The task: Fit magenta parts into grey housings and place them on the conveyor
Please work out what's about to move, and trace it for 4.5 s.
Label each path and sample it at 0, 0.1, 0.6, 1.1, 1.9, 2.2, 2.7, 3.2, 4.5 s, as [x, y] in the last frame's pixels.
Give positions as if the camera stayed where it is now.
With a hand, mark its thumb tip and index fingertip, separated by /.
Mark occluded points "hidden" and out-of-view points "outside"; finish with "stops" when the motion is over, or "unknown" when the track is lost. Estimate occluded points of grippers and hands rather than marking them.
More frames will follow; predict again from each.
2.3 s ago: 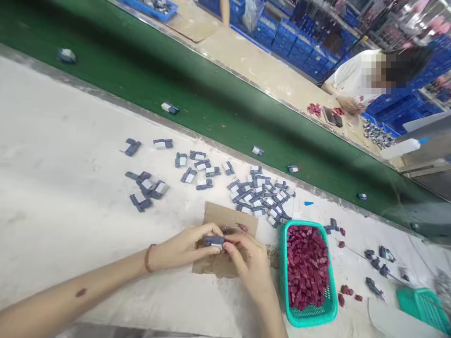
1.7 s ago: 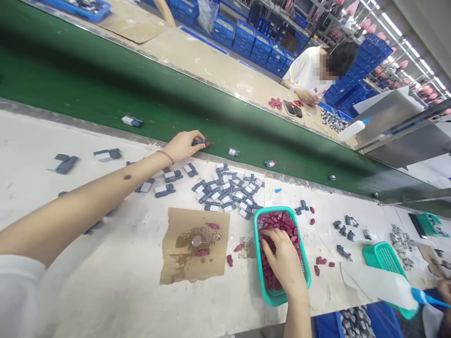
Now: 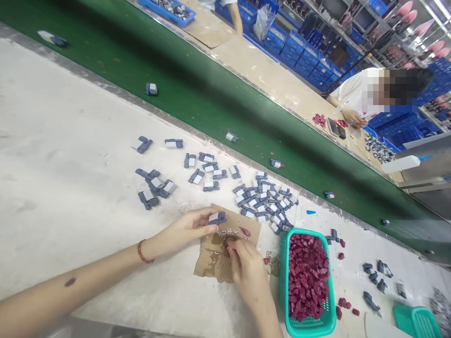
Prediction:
grey housing with white label: [218, 219] [217, 218] [217, 226] [212, 229] [216, 233] [224, 237] [263, 177] [294, 176] [294, 176]
grey housing with white label: [232, 137] [232, 137] [232, 137] [232, 137] [232, 137] [232, 137] [232, 137] [307, 181] [209, 222]
small magenta part: [229, 244] [231, 244] [240, 244] [230, 247] [231, 240] [225, 240] hidden hidden [319, 195]
left hand: [223, 228]/[227, 220] [222, 226]/[224, 227] [221, 222]/[222, 230] [218, 222]/[219, 219] [218, 229]/[212, 225] [225, 238]/[222, 231] [261, 177]/[259, 170] [289, 179]/[294, 175] [214, 221]/[213, 211]
right hand: [235, 247]/[225, 253] [235, 246]/[226, 251] [239, 244]/[239, 244] [230, 251]/[225, 248] [228, 242]/[224, 244] [232, 247]/[226, 247] [306, 260]/[294, 251] [314, 263]/[305, 258] [236, 244]/[226, 253]

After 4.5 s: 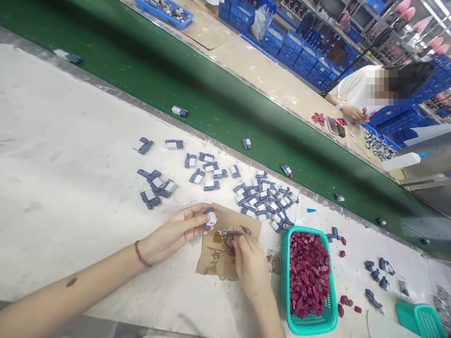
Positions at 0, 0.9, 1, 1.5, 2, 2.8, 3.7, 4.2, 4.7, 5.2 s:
grey housing with white label: [210, 219] [214, 234] [214, 235] [222, 234] [262, 160] [288, 169] stops
grey housing with white label: [247, 144] [247, 144] [247, 144] [247, 144] [247, 144] [326, 186] [232, 222] [213, 215] [219, 230] [220, 234]
small magenta part: [233, 240] [221, 232] [220, 233] [236, 240] [277, 170] [291, 164] stops
small magenta part: hidden hidden hidden hidden hidden [328, 280] [236, 242] [228, 238] [232, 232] [228, 236]
left hand: [215, 219]/[214, 209] [219, 236]/[215, 230] [219, 237]/[214, 230] [228, 239]/[222, 232] [259, 159]/[259, 156] [298, 177]/[296, 178] [231, 227]/[229, 222] [227, 228]/[227, 223] [224, 239]/[227, 243] [225, 242]/[222, 248]
right hand: [237, 242]/[228, 251] [228, 236]/[223, 236] [227, 237]/[221, 239] [230, 247]/[225, 237] [307, 265]/[296, 256] [316, 271]/[307, 270] [238, 241]/[232, 250] [235, 239]/[228, 249] [243, 229]/[239, 240] [232, 234]/[227, 240]

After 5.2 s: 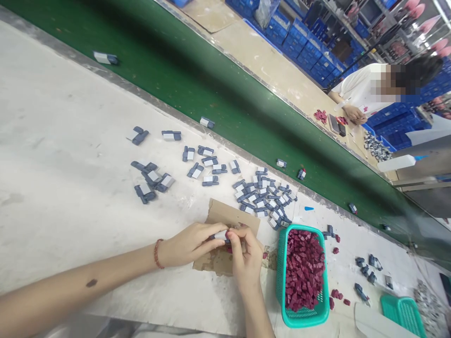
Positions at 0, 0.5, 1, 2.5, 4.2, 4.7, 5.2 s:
grey housing with white label: [221, 236] [238, 237] [271, 163] [347, 198] stops
grey housing with white label: [281, 163] [281, 163] [281, 163] [220, 214] [245, 208] [271, 194] [303, 176]
grey housing with white label: [207, 123] [207, 123] [207, 123] [207, 123] [207, 123] [207, 123] [287, 178]
small magenta part: [229, 236] [256, 245] [277, 167] [302, 164] hidden hidden hidden
small magenta part: hidden hidden hidden [235, 246] [269, 219] [290, 196] [308, 177]
left hand: [224, 239]/[221, 245] [242, 244]/[238, 244] [276, 165]/[274, 163] [232, 220]/[229, 211] [256, 219]/[250, 208] unknown
right hand: [231, 232]/[226, 238] [251, 237]/[242, 237] [305, 267]/[296, 261] [238, 241]/[229, 251] [282, 259]/[275, 250] [302, 262]/[295, 264] [317, 275]/[308, 281]

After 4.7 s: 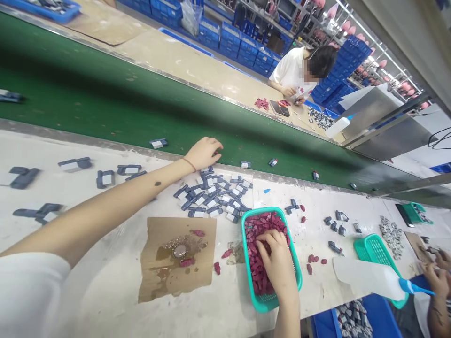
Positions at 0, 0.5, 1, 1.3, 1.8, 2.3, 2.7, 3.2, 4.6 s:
grey housing with white label: [192, 177] [213, 154] stops
grey housing with white label: [245, 164] [253, 166] [175, 194] [149, 223] [146, 234] [142, 248] [135, 252] [159, 253] [233, 156]
grey housing with white label: [159, 143] [159, 143] [159, 143] [159, 143] [159, 143] [159, 143] [159, 143] [159, 143] [242, 168]
small magenta part: [203, 178] [222, 154] [222, 154] [222, 154] [222, 154] [222, 154] [222, 154] hidden hidden
small magenta part: hidden [266, 257] [171, 250] [156, 249] [147, 248] [124, 246] [111, 251] [155, 251] hidden
right hand: [260, 238]/[255, 243] [265, 245]/[262, 254] [191, 242]/[189, 253] [180, 242]/[181, 255] [177, 243]/[178, 254] [170, 238]/[171, 242] [166, 244]/[163, 248] [181, 252]/[175, 259] [265, 236]/[256, 243]

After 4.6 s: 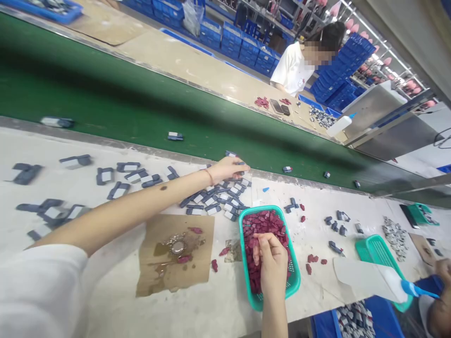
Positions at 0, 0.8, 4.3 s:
grey housing with white label: [240, 166] [99, 231] [231, 156]
grey housing with white label: [175, 136] [175, 136] [266, 161]
small magenta part: [256, 241] [175, 240] [237, 157]
left hand: [249, 169]/[248, 170] [147, 234]/[151, 234] [260, 163]/[266, 163]
right hand: [262, 233]/[254, 240] [164, 238]/[170, 252] [283, 243]/[277, 235]

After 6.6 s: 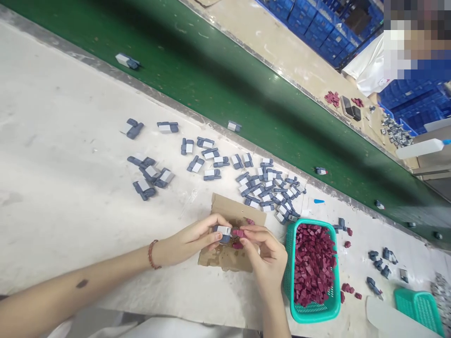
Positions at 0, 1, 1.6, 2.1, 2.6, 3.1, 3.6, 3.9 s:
grey housing with white label: [223, 233] [236, 247] [270, 135] [280, 145] stops
grey housing with white label: [235, 127] [235, 127] [235, 127] [294, 158] [249, 193] [219, 223] [216, 229] [219, 235]
small magenta part: [237, 233] [247, 250] [277, 136] [287, 146] stops
small magenta part: hidden hidden hidden [319, 258] [253, 246] [234, 235] [243, 236] [237, 235]
left hand: [225, 231]/[229, 233] [230, 245]/[236, 243] [254, 133]/[253, 127] [282, 156]/[284, 153] [251, 200]/[242, 188] [227, 224]/[225, 217] [227, 231]/[229, 226] [223, 238]/[226, 236]
right hand: [243, 238]/[242, 238] [251, 250]/[242, 248] [310, 237]/[304, 241] [325, 256]/[318, 252] [256, 239]/[254, 250] [239, 234]/[233, 248] [249, 228]/[249, 241] [244, 227]/[244, 241]

